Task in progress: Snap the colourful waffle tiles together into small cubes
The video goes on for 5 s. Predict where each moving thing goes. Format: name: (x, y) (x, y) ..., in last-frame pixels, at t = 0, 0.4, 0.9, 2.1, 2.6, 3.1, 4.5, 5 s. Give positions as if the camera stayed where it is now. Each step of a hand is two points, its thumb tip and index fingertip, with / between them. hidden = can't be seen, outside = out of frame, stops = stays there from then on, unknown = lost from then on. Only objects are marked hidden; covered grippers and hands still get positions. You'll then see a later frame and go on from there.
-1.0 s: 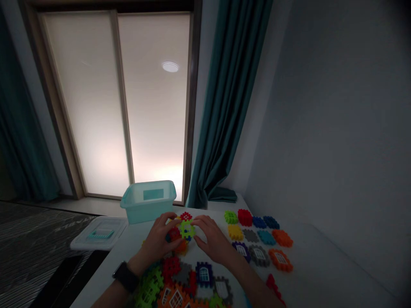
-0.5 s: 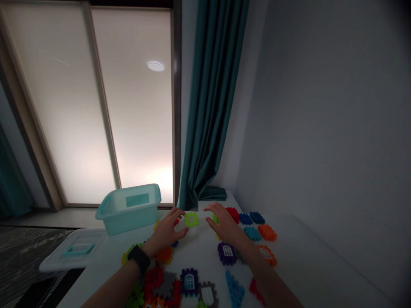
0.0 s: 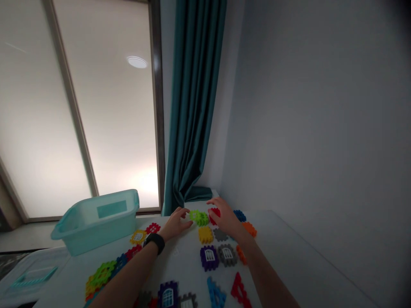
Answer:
left hand: (191, 223)/(191, 215) (198, 221)/(197, 213) (199, 222)/(197, 214) (200, 226)/(197, 217) (200, 226)/(196, 218) (191, 228)/(190, 218) (82, 292)/(92, 275) (88, 296)/(103, 271)
right hand: (211, 211)/(206, 206) (216, 208)/(211, 203) (215, 209)/(210, 203) (215, 210)/(209, 204) (215, 210)/(210, 204) (211, 213)/(206, 207) (118, 275)/(112, 269) (126, 273)/(120, 265)

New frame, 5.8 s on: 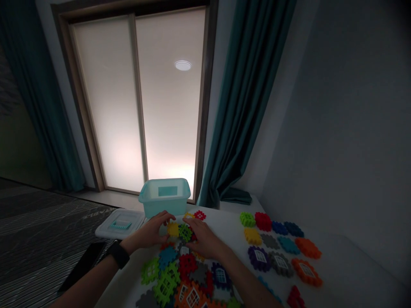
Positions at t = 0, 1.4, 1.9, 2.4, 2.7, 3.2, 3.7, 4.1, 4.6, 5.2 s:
solid yellow waffle tile: (173, 230) (181, 230) (190, 228) (189, 230) (190, 227) (196, 232) (199, 238) (195, 232) (196, 234) (197, 236)
red window waffle tile: hidden (213, 231) (211, 240) hidden hidden hidden hidden hidden hidden hidden
left hand: (166, 238)/(175, 223) (175, 238)/(184, 222) (184, 236)/(190, 220) (184, 238)/(188, 221) (182, 236)/(187, 220) (190, 240)/(191, 226) (191, 247)/(196, 227) (189, 241)/(190, 225) (189, 244)/(191, 227) (188, 246)/(191, 229)
right hand: (188, 248)/(182, 222) (210, 244)/(204, 222) (206, 251)/(202, 219) (209, 247)/(204, 218) (208, 248)/(203, 220) (204, 239)/(197, 238) (204, 231)/(205, 237) (203, 244)/(197, 225) (206, 245)/(197, 227) (207, 246)/(197, 227)

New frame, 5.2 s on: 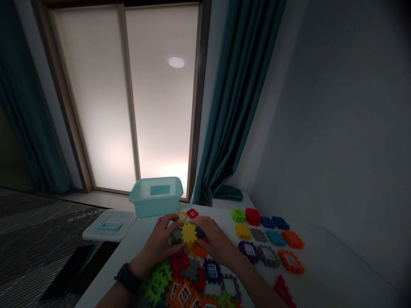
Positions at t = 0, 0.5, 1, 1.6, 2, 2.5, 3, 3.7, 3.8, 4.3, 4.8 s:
solid yellow waffle tile: (189, 234) (189, 232) (190, 236) (186, 236) (187, 234) (189, 232) (192, 231) (220, 219) (226, 218) (242, 225) (243, 229)
left hand: (180, 244)/(183, 227) (180, 238)/(184, 228) (183, 232)/(179, 245) (185, 238)/(184, 243) (182, 244)/(183, 233) (184, 242)/(184, 226) (186, 241)/(187, 225) (210, 224)/(215, 215) (217, 224)/(221, 215) (236, 230)/(237, 222) (237, 233)/(237, 225)
right hand: (199, 242)/(189, 224) (198, 239)/(192, 232) (193, 227)/(197, 235) (194, 234)/(192, 239) (194, 239)/(191, 240) (197, 242)/(193, 232) (202, 239)/(197, 232) (229, 227)/(224, 221) (234, 226)/(230, 220) (250, 232)/(245, 228) (252, 237)/(246, 231)

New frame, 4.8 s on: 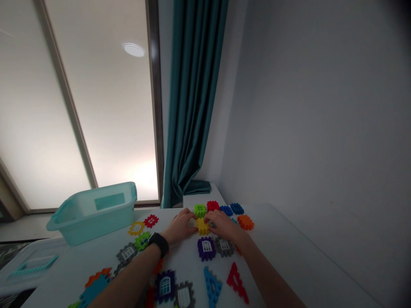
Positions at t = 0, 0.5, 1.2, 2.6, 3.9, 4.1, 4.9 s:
red window waffle tile: (151, 221) (151, 221) (151, 221) (150, 220) (144, 250) (145, 253) (150, 255)
left hand: (197, 230)/(197, 222) (197, 232)/(197, 223) (185, 229)/(187, 219) (115, 256)/(122, 247) (135, 264)/(137, 243) (136, 265)/(138, 245) (131, 266)/(139, 254)
right hand: (210, 230)/(205, 226) (211, 231)/(205, 226) (208, 229)/(203, 222) (146, 226)/(151, 214) (152, 261)/(133, 244) (151, 265)/(137, 243) (152, 269)/(151, 251)

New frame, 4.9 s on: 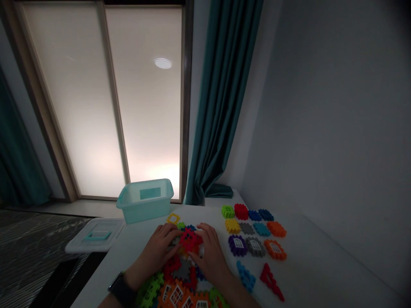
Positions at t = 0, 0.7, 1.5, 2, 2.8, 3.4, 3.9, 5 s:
red window waffle tile: (190, 240) (186, 250) (189, 244) (186, 242) (189, 243) (188, 239) (193, 244) (188, 244)
left hand: (178, 245)/(183, 237) (173, 243)/(183, 241) (179, 250)/(185, 234) (173, 241)/(180, 236) (180, 254)/(184, 236) (181, 242)/(180, 248) (185, 255)/(188, 233) (181, 247)/(188, 251)
right hand: (193, 252)/(193, 236) (195, 261)/(185, 241) (197, 255)/(192, 237) (197, 254)/(192, 239) (197, 252)/(193, 236) (198, 239)/(197, 241) (201, 236)/(202, 241) (197, 245)/(192, 247)

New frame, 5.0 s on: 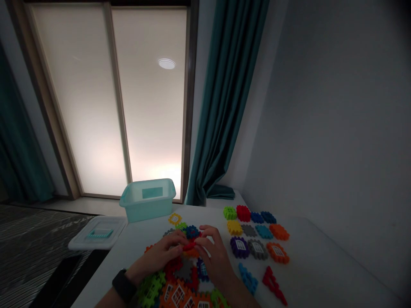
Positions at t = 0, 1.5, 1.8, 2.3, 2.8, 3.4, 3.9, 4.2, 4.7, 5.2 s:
red window waffle tile: (190, 245) (197, 231) (209, 220) (237, 205) (244, 207) stops
left hand: (183, 247)/(190, 251) (188, 240)/(191, 225) (200, 226)/(204, 217) (231, 210)/(232, 204) (239, 210)/(240, 206) (239, 211)/(239, 207) (237, 211)/(238, 205) (232, 210)/(234, 205) (205, 219)/(208, 217) (168, 226)/(172, 223)
right hand: (200, 246)/(194, 248) (207, 236)/(201, 226) (218, 226)/(213, 216) (243, 210)/(239, 204) (252, 212)/(247, 207) (252, 214)/(247, 208) (253, 214)/(247, 207) (250, 214)/(242, 207) (227, 217)/(221, 211) (196, 234)/(189, 229)

